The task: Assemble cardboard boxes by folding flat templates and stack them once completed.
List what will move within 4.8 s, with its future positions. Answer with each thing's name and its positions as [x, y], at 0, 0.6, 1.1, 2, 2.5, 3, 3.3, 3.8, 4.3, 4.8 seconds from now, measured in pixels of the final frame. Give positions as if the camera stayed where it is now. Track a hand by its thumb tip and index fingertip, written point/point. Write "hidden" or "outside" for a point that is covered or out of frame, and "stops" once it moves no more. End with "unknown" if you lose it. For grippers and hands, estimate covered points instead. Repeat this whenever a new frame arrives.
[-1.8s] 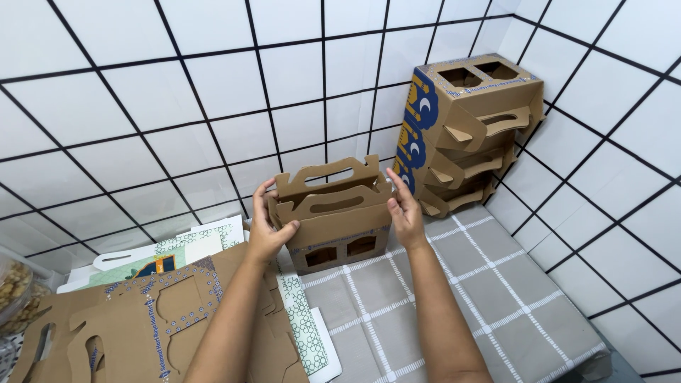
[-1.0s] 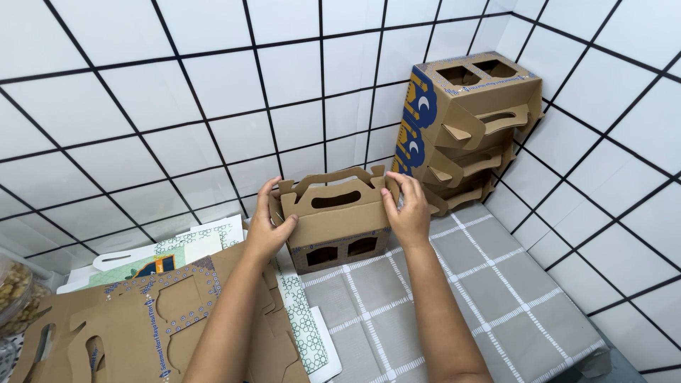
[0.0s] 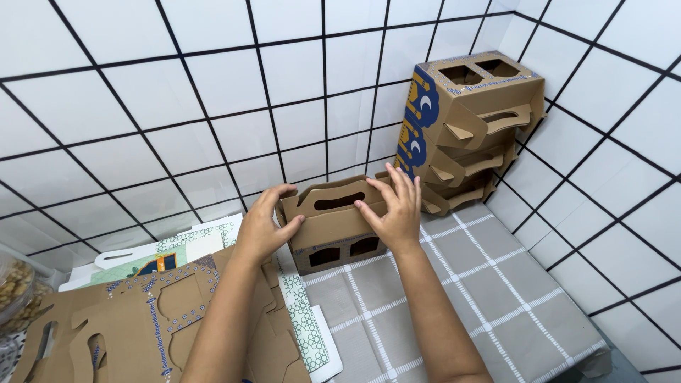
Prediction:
left hand: [302, 218]/[295, 186] [305, 218]/[314, 198] [319, 210]/[319, 200] [318, 207]/[315, 197] [311, 207]/[317, 197] [311, 207]/[321, 195] [312, 208]/[313, 184] [311, 208]/[319, 196] [278, 192]/[280, 166] [281, 213]/[283, 200]
right hand: [356, 201]/[368, 181] [366, 192]/[368, 194] [368, 192]/[368, 195] [366, 194]/[367, 198] [373, 196]/[362, 186] [360, 201]/[359, 180] [359, 209]/[356, 185] [355, 209]/[355, 187] [330, 223]/[327, 194] [331, 224]/[326, 200]

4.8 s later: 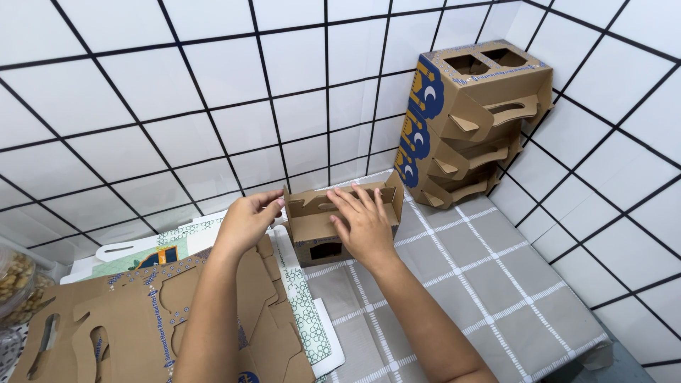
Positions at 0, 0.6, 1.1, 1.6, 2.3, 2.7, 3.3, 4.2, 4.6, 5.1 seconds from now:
brown cardboard gable box with blue print: [342, 224] [343, 225] [347, 226] [362, 232] [364, 232] [362, 233] [363, 233] [346, 222] [340, 225] [336, 222]
left hand: [281, 205]/[283, 193] [278, 212]/[283, 196] [285, 218]/[287, 203] [306, 229]/[308, 211] [317, 229]/[317, 211] [321, 228]/[321, 211] [320, 229]/[319, 210] [300, 200]/[302, 193] [290, 202]/[295, 193] [359, 235]/[344, 194]
right hand: [332, 217]/[327, 193] [333, 217]/[328, 196] [332, 210]/[334, 203] [334, 216]/[337, 212] [336, 216]/[340, 213] [336, 215]/[340, 211] [337, 213]/[339, 208] [411, 183]/[400, 168] [404, 209]/[398, 183] [400, 215]/[400, 192]

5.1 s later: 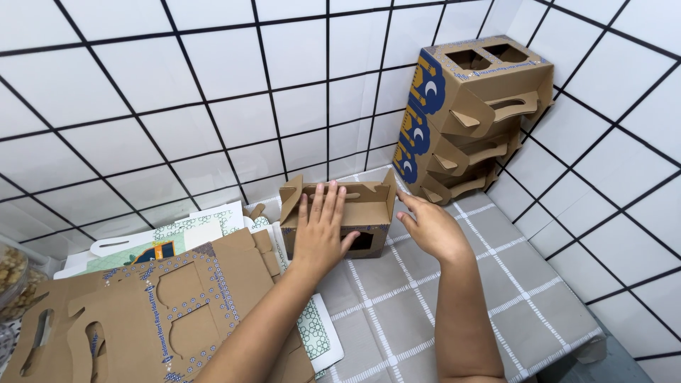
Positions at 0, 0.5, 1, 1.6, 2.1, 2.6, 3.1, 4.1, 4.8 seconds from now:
brown cardboard gable box with blue print: [336, 219] [337, 219] [336, 220] [337, 221] [336, 221] [337, 219] [340, 221] [360, 226] [358, 205]
left hand: [359, 232]/[345, 190] [357, 237]/[348, 188] [351, 236]/[347, 188] [348, 237]/[347, 190] [348, 236]/[347, 190] [366, 233]/[353, 187] [292, 194]/[293, 172] [316, 206]/[314, 200] [312, 204]/[313, 199]
right hand: [401, 212]/[401, 190] [396, 213]/[398, 176] [398, 212]/[398, 180] [389, 216]/[385, 184] [384, 220]/[375, 188] [388, 222]/[386, 184] [385, 215]/[385, 188] [406, 191]/[405, 191] [434, 172]/[435, 152]

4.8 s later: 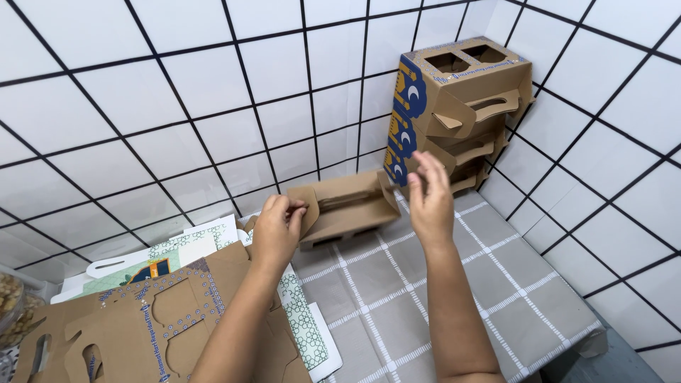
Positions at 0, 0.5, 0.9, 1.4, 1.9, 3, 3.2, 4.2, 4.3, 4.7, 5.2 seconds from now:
brown cardboard gable box with blue print: [345, 210] [345, 195] [356, 199] [359, 200] [356, 198] [364, 188] [363, 188] [359, 195] stops
brown cardboard box template with two windows: [177, 330] [177, 330] [177, 330] [177, 330] [177, 330] [177, 330] [177, 330] [177, 330] [177, 330] [176, 354] [181, 350]
left hand: [300, 210]/[300, 206] [321, 231]/[323, 227] [328, 250]/[333, 241] [328, 235]/[322, 222] [332, 237]/[325, 215] [335, 251]/[337, 211] [334, 249]/[337, 211] [248, 201]/[242, 179] [237, 212]/[231, 192] [222, 261]/[207, 245] [206, 257]/[184, 260]
right hand: [415, 173]/[415, 153] [439, 170]/[438, 151] [408, 194]/[402, 185] [394, 213]/[394, 206] [390, 211]/[394, 201] [386, 211]/[393, 193] [382, 212]/[390, 194] [268, 293]/[276, 259] [268, 293]/[274, 259] [264, 301]/[271, 260] [270, 296]/[275, 258]

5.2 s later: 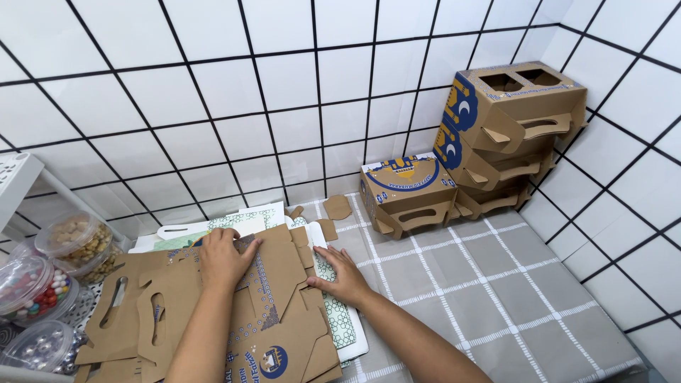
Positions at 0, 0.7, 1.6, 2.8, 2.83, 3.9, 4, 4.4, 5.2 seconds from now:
brown cardboard box template with two windows: [236, 310] [234, 307] [277, 268] [334, 263] [334, 263] [365, 244] [367, 247] [358, 248] [367, 250]
left hand: [257, 239]/[237, 239] [256, 244]/[233, 240] [245, 223]/[229, 215] [283, 235]/[287, 216] [281, 237]/[283, 217] [297, 265]/[302, 231] [295, 272]/[302, 229] [307, 288]/[301, 223] [305, 287]/[301, 226]
right hand: [310, 282]/[316, 249] [354, 230]/[341, 228] [371, 232]/[367, 224] [400, 219]/[401, 187] [399, 220]/[400, 187] [441, 203]/[418, 193] [442, 206]/[419, 196] [425, 210]/[426, 180] [428, 228]/[438, 175]

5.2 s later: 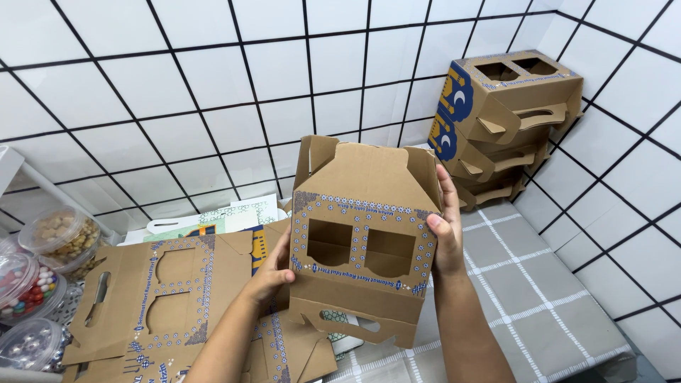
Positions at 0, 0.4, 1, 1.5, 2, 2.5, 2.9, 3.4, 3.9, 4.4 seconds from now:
brown cardboard box template with two windows: [364, 240] [365, 240] [369, 231] [374, 218] [364, 213] [367, 213] [328, 189] [348, 182] [341, 175] [307, 188]
left hand: [301, 279]/[296, 217] [303, 283]/[298, 221] [316, 295]/[300, 226] [329, 295]/[292, 227] [333, 288]/[289, 227] [332, 285]/[279, 234] [316, 259]/[254, 236] [319, 270]/[319, 260] [325, 247]/[273, 203] [239, 170]/[252, 144]
right hand: [425, 218]/[434, 164] [431, 231]/[436, 169] [439, 221]/[444, 177] [446, 212]/[454, 180] [367, 262]/[384, 211] [369, 285]/[374, 216] [356, 254]/[392, 191] [360, 282]/[439, 214] [344, 227]/[434, 185] [341, 212]/[369, 161]

